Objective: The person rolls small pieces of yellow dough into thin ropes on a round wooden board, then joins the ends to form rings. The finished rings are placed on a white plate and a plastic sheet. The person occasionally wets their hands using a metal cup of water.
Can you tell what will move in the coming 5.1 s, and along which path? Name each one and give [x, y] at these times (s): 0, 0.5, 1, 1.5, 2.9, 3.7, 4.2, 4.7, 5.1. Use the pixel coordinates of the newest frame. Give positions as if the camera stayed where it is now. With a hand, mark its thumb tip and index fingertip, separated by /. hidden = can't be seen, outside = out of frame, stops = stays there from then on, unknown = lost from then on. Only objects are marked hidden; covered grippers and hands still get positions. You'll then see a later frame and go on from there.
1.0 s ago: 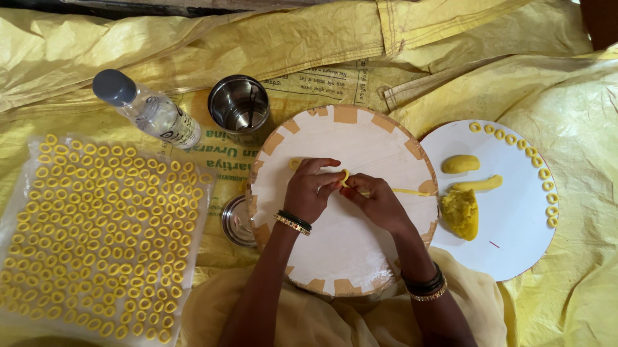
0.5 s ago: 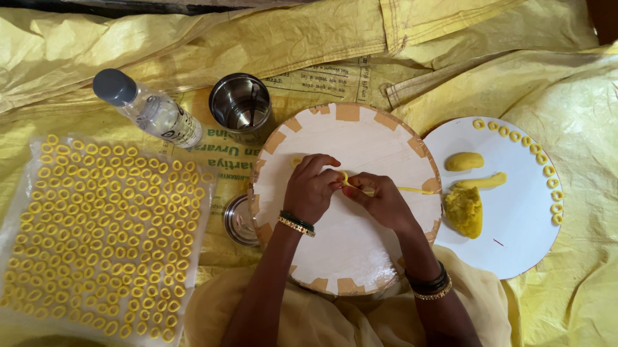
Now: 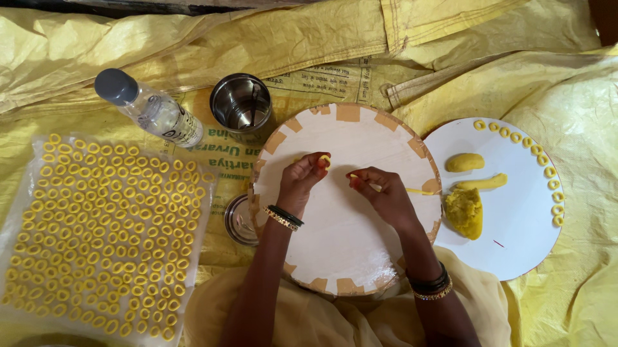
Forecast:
thin yellow dough rope: [406, 190] [406, 191] [406, 191] [407, 191] [374, 179] [372, 189] [376, 183] stops
small yellow dough ring: [324, 161] [321, 158] [281, 145] [286, 151] stops
small yellow dough ring: hidden hidden hidden hidden hidden [348, 172] [339, 166] [328, 163] [327, 161]
left hand: [325, 169]/[327, 160] [310, 163]/[318, 161] [285, 145]/[280, 147] [281, 156]/[276, 154] [343, 182]/[348, 176] [342, 180]/[348, 169] [338, 171]/[336, 167] [324, 164]/[329, 156] [330, 171]/[331, 161]
right hand: [353, 182]/[350, 179] [351, 185]/[349, 180] [353, 183]/[349, 180] [354, 184]/[349, 179] [356, 176]/[355, 162] [351, 186]/[349, 182] stops

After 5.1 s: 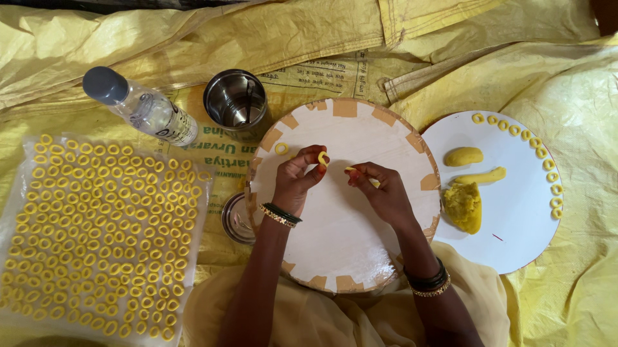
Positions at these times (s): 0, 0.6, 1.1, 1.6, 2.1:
thin yellow dough rope: [373, 180] [375, 179] [372, 177] [358, 181] [352, 172]
small yellow dough ring: [323, 158] [269, 160] [269, 156] stops
left hand: [326, 168]/[327, 158] [275, 167]/[268, 163] [287, 157]/[280, 157] [340, 180]/[341, 173] [337, 186]/[340, 174]
right hand: [352, 174]/[347, 174] [356, 172]/[352, 171] [358, 176]/[350, 165] [348, 186]/[352, 153] [353, 175]/[352, 166]

